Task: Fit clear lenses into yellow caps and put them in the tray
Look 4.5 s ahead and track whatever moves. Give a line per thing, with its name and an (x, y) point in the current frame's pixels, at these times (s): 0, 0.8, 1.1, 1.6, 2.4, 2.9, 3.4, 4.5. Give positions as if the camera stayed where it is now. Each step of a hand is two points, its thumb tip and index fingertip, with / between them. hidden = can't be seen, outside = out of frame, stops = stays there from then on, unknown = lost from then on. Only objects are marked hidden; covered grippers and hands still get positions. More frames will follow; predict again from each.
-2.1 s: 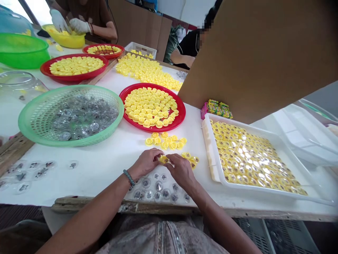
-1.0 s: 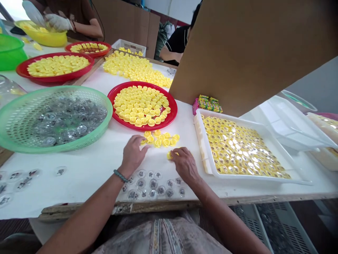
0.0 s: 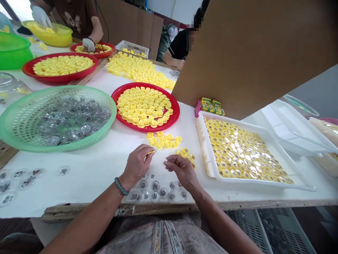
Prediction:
yellow cap: (152, 152) (151, 152) (151, 152) (155, 162) (157, 162) (160, 160) (159, 161) (160, 163)
clear lens with dark print: (166, 163) (157, 155) (155, 160) (167, 161) (157, 158) (160, 159) stops
left hand: (154, 152)/(157, 151) (156, 152)/(151, 144) (157, 157)/(155, 149) (151, 156)/(155, 150) (155, 161)/(158, 161) (153, 159)/(159, 158) (154, 163)/(159, 159) (165, 161)/(158, 159)
right hand: (166, 162)/(166, 160) (158, 158)/(157, 149) (157, 165)/(152, 157) (164, 164)/(164, 158) (163, 162)/(157, 161) (163, 162)/(159, 155) (164, 163)/(159, 157) (164, 163)/(163, 165)

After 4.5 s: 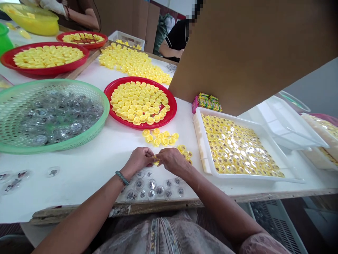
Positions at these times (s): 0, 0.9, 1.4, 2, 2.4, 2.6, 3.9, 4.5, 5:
yellow cap: (157, 162) (172, 158) (172, 158) hidden hidden hidden hidden hidden hidden
clear lens with dark print: (157, 159) (172, 157) (172, 157) hidden hidden hidden hidden hidden hidden
yellow cap: hidden (152, 145) (146, 150) hidden hidden hidden (153, 161) (156, 162) (175, 156)
clear lens with dark print: hidden hidden (155, 171) (157, 156) (155, 156) (157, 159) (152, 155) (154, 157) (176, 154)
left hand: (161, 159)/(155, 157) (150, 149)/(154, 144) (148, 151)/(151, 148) (157, 156)/(156, 154) (154, 154)/(154, 156) (156, 156)/(155, 156) (154, 159)/(157, 150) (158, 160)/(155, 153) (158, 148)/(162, 141)
right hand: (160, 161)/(160, 163) (157, 177)/(148, 177) (162, 174)/(154, 173) (161, 155)/(161, 154) (157, 160)/(155, 151) (158, 163)/(154, 155) (158, 161)/(151, 158) (159, 161)/(156, 165) (177, 158)/(172, 153)

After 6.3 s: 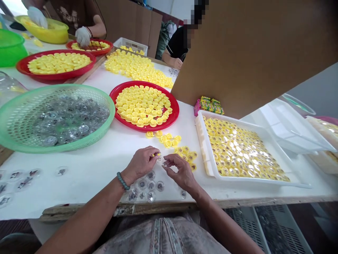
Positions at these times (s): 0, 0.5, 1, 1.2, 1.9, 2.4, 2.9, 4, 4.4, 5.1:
clear lens with dark print: (165, 163) (164, 156) (166, 156) (167, 156) (169, 156) (170, 158) (162, 157) (163, 153) (167, 155) (161, 153)
left hand: (157, 156)/(162, 154) (163, 158)/(165, 153) (157, 150)/(153, 150) (158, 151)/(154, 152) (159, 153)/(161, 148) (158, 162)/(157, 148) (155, 160)/(159, 154) (155, 155)/(158, 157) (154, 155)/(157, 158) (152, 153)/(156, 155)
right hand: (166, 167)/(164, 159) (166, 157)/(163, 156) (162, 173)/(157, 174) (162, 172)/(158, 166) (166, 159)/(167, 153) (167, 162)/(168, 156) (163, 160)/(160, 153) (164, 156)/(161, 151) (168, 160)/(167, 152) (163, 154)/(158, 151)

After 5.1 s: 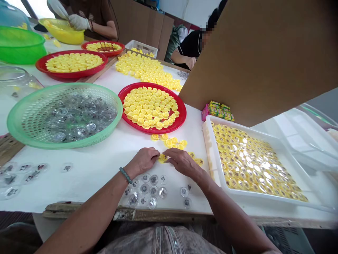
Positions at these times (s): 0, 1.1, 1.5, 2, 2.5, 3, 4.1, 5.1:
yellow cap: (162, 158) (161, 158) (161, 162) (171, 176) (170, 178) (183, 164) hidden hidden
clear lens with dark print: (165, 157) (161, 156) (162, 161) (171, 176) (170, 177) (183, 163) hidden hidden
yellow cap: hidden hidden hidden hidden (165, 149) (165, 150) hidden (160, 158)
clear lens with dark print: hidden hidden hidden hidden hidden hidden (170, 160) (173, 166)
left hand: (156, 157)/(161, 159) (155, 156)/(161, 156) (156, 158)/(163, 160) (162, 170)/(167, 170) (155, 151)/(158, 152) (162, 154)/(168, 149) (168, 161)/(166, 160) (160, 159)/(160, 156)
right hand: (168, 159)/(163, 155) (166, 160)/(160, 158) (162, 162)/(163, 165) (177, 157)/(175, 158) (171, 182)/(167, 174) (180, 175)/(174, 167) (172, 158)/(170, 162) (170, 170)/(171, 162)

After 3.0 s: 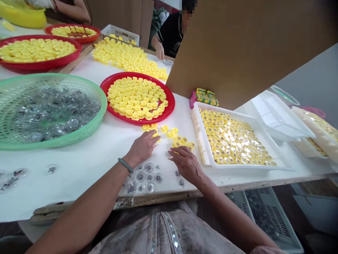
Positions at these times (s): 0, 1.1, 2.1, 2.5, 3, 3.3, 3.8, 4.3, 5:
yellow cap: (157, 139) hidden (153, 147) (153, 148) (154, 150) (156, 150) stops
left hand: (154, 144)/(160, 138) (160, 148)/(158, 147) (153, 149)/(152, 145) (153, 150)/(157, 145) (156, 152)/(157, 148) (154, 151)/(154, 150) (154, 150)/(155, 149) (155, 149)/(156, 148) (158, 148)/(155, 149)
right hand: (173, 159)/(167, 154) (164, 144)/(163, 149) (163, 157)/(163, 149) (161, 153)/(160, 145) (159, 153)/(156, 147) (165, 150)/(163, 142) (163, 151)/(160, 145) (159, 150)/(156, 148) (159, 152)/(156, 147)

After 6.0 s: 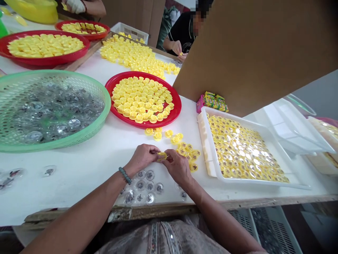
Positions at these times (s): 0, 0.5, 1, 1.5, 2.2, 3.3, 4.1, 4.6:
yellow cap: (162, 155) (162, 158) (163, 157) (161, 159) (163, 161) (170, 165) hidden hidden
clear lens with dark print: (162, 154) (164, 155) (163, 157) (162, 157) (163, 159) (170, 164) hidden hidden
left hand: (162, 156)/(162, 155) (161, 154)/(161, 153) (157, 159)/(160, 157) (158, 158)/(161, 158) (160, 158)/(162, 158) (158, 154)/(157, 142) (153, 152)/(155, 146) (156, 158)/(158, 149)
right hand: (162, 159)/(164, 154) (167, 158)/(168, 154) (165, 160)/(164, 154) (165, 164)/(161, 156) (164, 162)/(162, 159) (164, 154)/(163, 143) (158, 181)/(146, 175) (159, 185)/(152, 177)

